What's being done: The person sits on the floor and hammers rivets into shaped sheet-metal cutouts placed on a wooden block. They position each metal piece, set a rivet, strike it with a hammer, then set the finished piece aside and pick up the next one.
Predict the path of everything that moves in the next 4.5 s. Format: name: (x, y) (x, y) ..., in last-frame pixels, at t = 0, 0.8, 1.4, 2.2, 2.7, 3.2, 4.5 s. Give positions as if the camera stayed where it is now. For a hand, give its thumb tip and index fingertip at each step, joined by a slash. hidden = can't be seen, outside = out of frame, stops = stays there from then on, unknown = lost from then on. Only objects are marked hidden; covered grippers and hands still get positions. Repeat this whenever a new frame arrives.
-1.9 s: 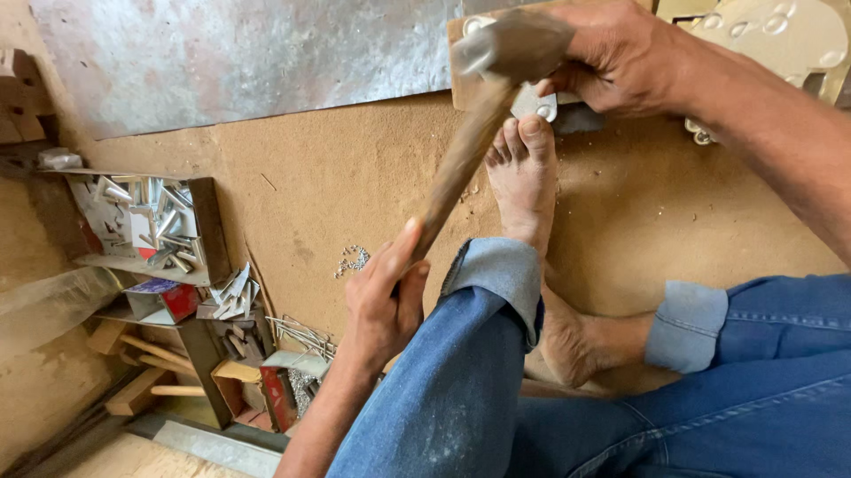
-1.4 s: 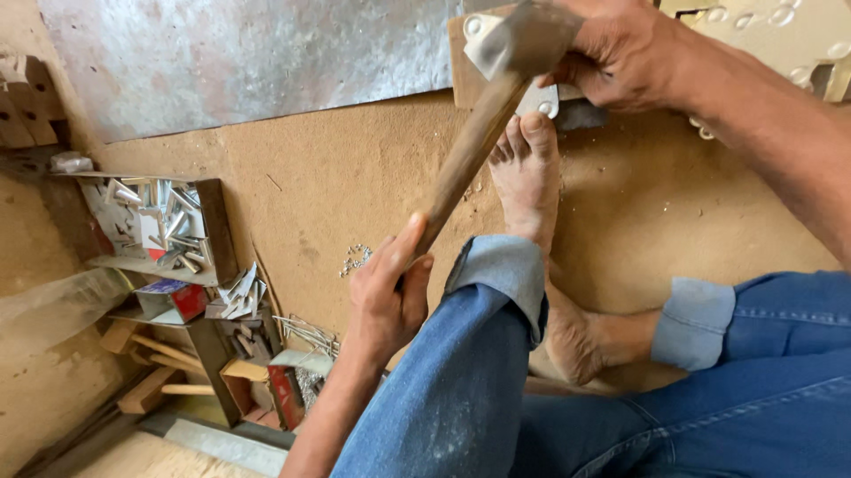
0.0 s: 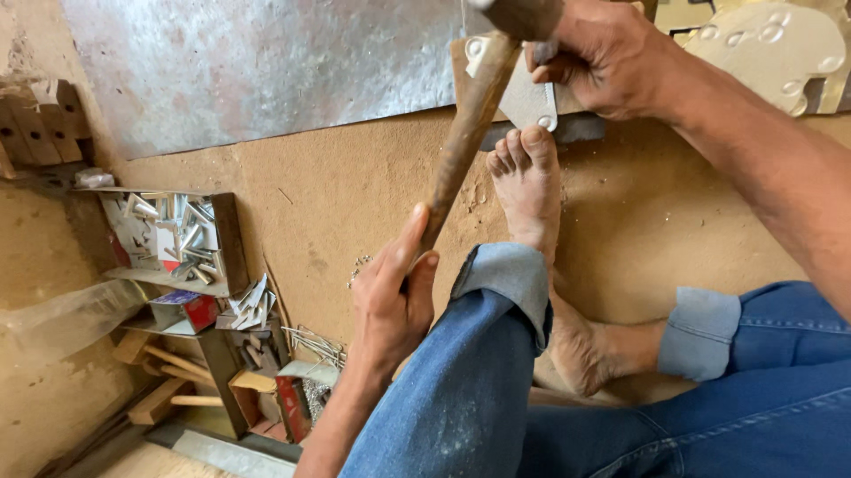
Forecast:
hammer with wooden handle: (472, 119) (454, 152) (448, 160) (466, 148) (471, 140) (466, 130) (443, 226)
small steel punch: (543, 56) (539, 76) (539, 83) hidden hidden hidden (560, 65)
left hand: (433, 256)/(421, 212) (424, 274)/(401, 247) (421, 279)/(402, 252) (425, 270)/(412, 231) (431, 264)/(420, 221) (429, 260)/(418, 217) (449, 279)/(432, 256)
right hand: (532, 62)/(525, 59) (537, 95)/(530, 84) (556, 94)/(529, 87) (555, 82)/(514, 67) (530, 74)/(509, 71) (523, 60)/(499, 46) (538, 78)/(558, 38)

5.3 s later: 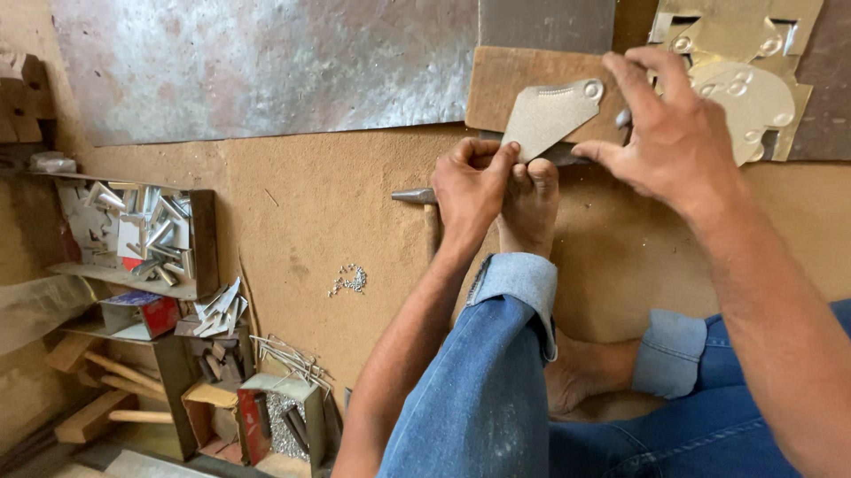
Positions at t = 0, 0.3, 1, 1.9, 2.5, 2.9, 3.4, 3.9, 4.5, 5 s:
hammer with wooden handle: (432, 223) (432, 223) (435, 229) (495, 160) (498, 152) (496, 141) (507, 127) (513, 114) (516, 116) (501, 163)
small steel punch: (624, 119) (639, 123) (541, 108) hidden hidden hidden hidden hidden hidden hidden
triangular sheet-metal cutout: (549, 117) (561, 112) (539, 131) (538, 140) stops
rectangular wooden block: (548, 96) (549, 101) (529, 106) stops
left hand: (512, 145)/(500, 148) (527, 140)/(512, 149) (447, 256)/(420, 235) (492, 222)/(464, 211) (496, 207)/(463, 196) (495, 195)/(469, 179) (504, 191)/(473, 181) (508, 180)/(477, 173) (511, 163)/(480, 144) (501, 221)/(475, 193)
right hand: (583, 163)/(616, 68) (578, 148)/(624, 81) (530, 122)/(536, 114) (533, 122)/(525, 112) (548, 103)/(533, 108) (548, 96)/(536, 89) (556, 91)/(543, 83) (552, 82)/(548, 77) (548, 75)/(547, 73) (553, 109)/(545, 103)

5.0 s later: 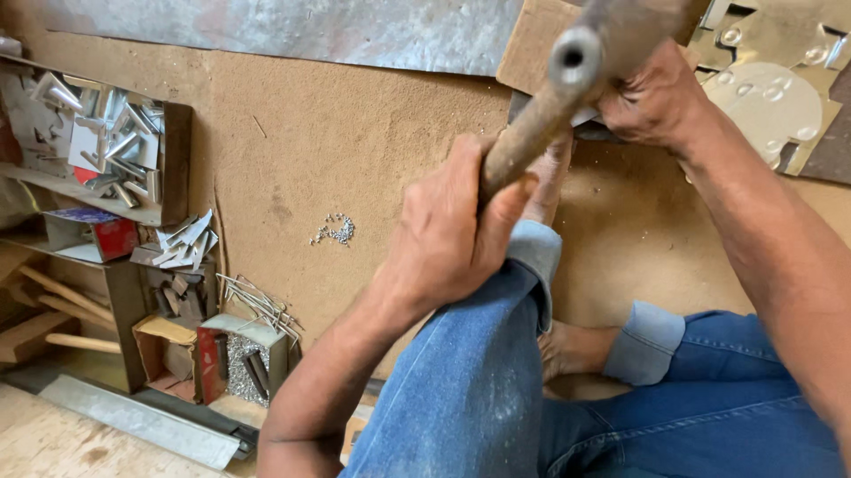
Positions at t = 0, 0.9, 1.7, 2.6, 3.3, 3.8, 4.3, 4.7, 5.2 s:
hammer with wooden handle: (539, 123) (544, 96) (544, 92) (560, 60) (428, 223) (428, 223) (435, 190) (411, 195) (520, 171)
small steel punch: hidden hidden hidden hidden (632, 67) (664, 69) (592, 80) (598, 81) hidden
triangular sheet-metal cutout: (585, 113) (585, 113) (585, 113) (585, 113) (592, 93) (588, 101) (566, 102) (565, 106) (543, 98)
left hand: (519, 188)/(496, 155) (524, 158)/(496, 141) (528, 142)/(500, 120) (534, 125)/(496, 107) (467, 116)/(454, 92) (476, 122)/(465, 93) (448, 232)/(429, 223) (420, 244)/(417, 242) (480, 212)/(463, 175)
right hand: (581, 82)/(574, 74) (575, 76)/(573, 62) (575, 57)/(572, 45) (574, 47)/(581, 46) (630, 83)/(615, 53) (630, 58)/(647, 78) (581, 81)/(575, 76) (590, 90)/(586, 82) (562, 111)/(556, 93)

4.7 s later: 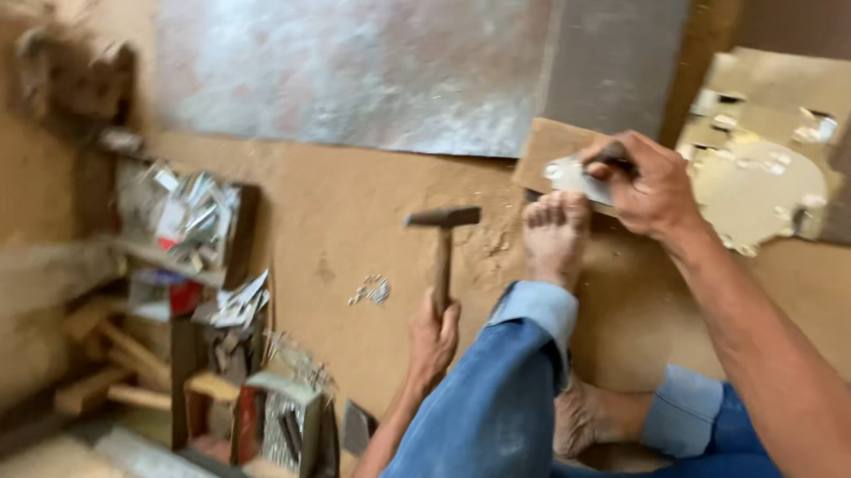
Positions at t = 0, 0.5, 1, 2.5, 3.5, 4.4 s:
hammer with wooden handle: (443, 259) (542, 236) (547, 222) (479, 279) stops
small steel punch: (610, 158) hidden hidden outside (738, 173) (680, 192)
triangular sheet-metal cutout: (581, 179) (560, 173) (560, 173) outside outside hidden
triangular sheet-metal cutout: hidden hidden hidden (709, 197) (718, 201) (573, 158)
left hand: (451, 305)/(448, 304) (507, 273)/(490, 241) (529, 277)/(506, 257) (493, 277)/(486, 277) (466, 280)/(459, 274) (563, 156)/(546, 120)
right hand: (604, 165)/(599, 159) (579, 184)/(572, 169) (616, 180)/(614, 169) outside (722, 177)/(758, 151) (639, 186)/(666, 175)

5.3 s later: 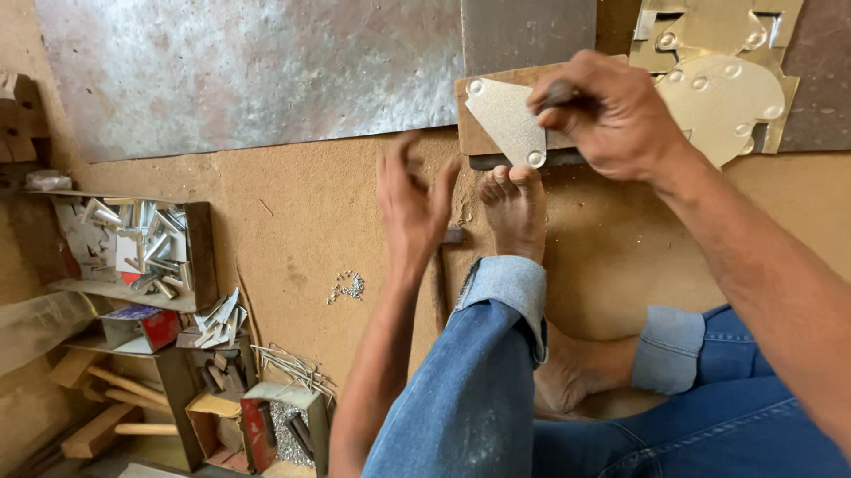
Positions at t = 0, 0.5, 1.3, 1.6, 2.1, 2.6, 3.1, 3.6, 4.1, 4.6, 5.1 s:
hammer with wooden handle: (440, 272) (426, 266) (475, 190) (474, 199) (478, 175) (484, 158) (486, 146) (490, 138) (495, 130) (454, 173) (448, 181)
small steel punch: (558, 96) (548, 86) hidden hidden hidden hidden hidden hidden hidden (523, 120) (527, 122)
left hand: (455, 166)/(410, 137) (432, 294)/(436, 303) (463, 247)/(441, 228) (467, 241)/(443, 219) (464, 233)/(439, 217) (462, 224)/(440, 209) (463, 220)/(439, 208) (467, 214)/(439, 204) (462, 209)/(438, 192) (446, 247)/(427, 232) (451, 237)/(427, 215)
right hand: (528, 111)/(530, 100) (532, 114)/(528, 108) (547, 135)/(523, 131) (547, 130)/(521, 130) (538, 128)/(520, 123) (535, 127)/(526, 117) (542, 113)/(522, 102) (529, 107)/(520, 98) (515, 102)/(511, 91) (523, 137)/(503, 115) (529, 138)/(502, 119)

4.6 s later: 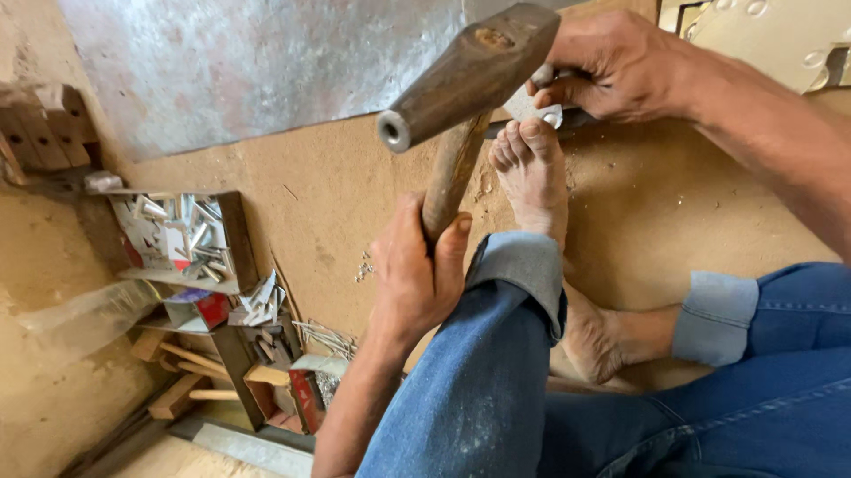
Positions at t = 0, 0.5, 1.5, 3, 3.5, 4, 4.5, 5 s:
hammer with wooden handle: (460, 146) (452, 154) (484, 114) (473, 109) (450, 225) (419, 230) stops
small steel punch: (541, 76) (546, 78) (540, 65) hidden (555, 58) (608, 32) (643, 65) (714, 31)
triangular sheet-metal cutout: (528, 98) (528, 98) (528, 98) (528, 98) (518, 74) (534, 84) (563, 72) (583, 60)
left hand: (462, 223)/(441, 208) (465, 212)/(440, 191) (467, 195)/(444, 183) (464, 180)/(435, 168) (471, 251)/(455, 257) (502, 102)/(497, 79) (516, 105)/(511, 102) (521, 103)/(511, 114)
right hand: (543, 94)/(518, 73) (550, 95)/(517, 77) (540, 73)/(523, 61) (518, 55)/(506, 42) (544, 89)/(569, 42) (562, 71)/(565, 25) (594, 121)/(639, 21) (657, 36)/(703, 9)

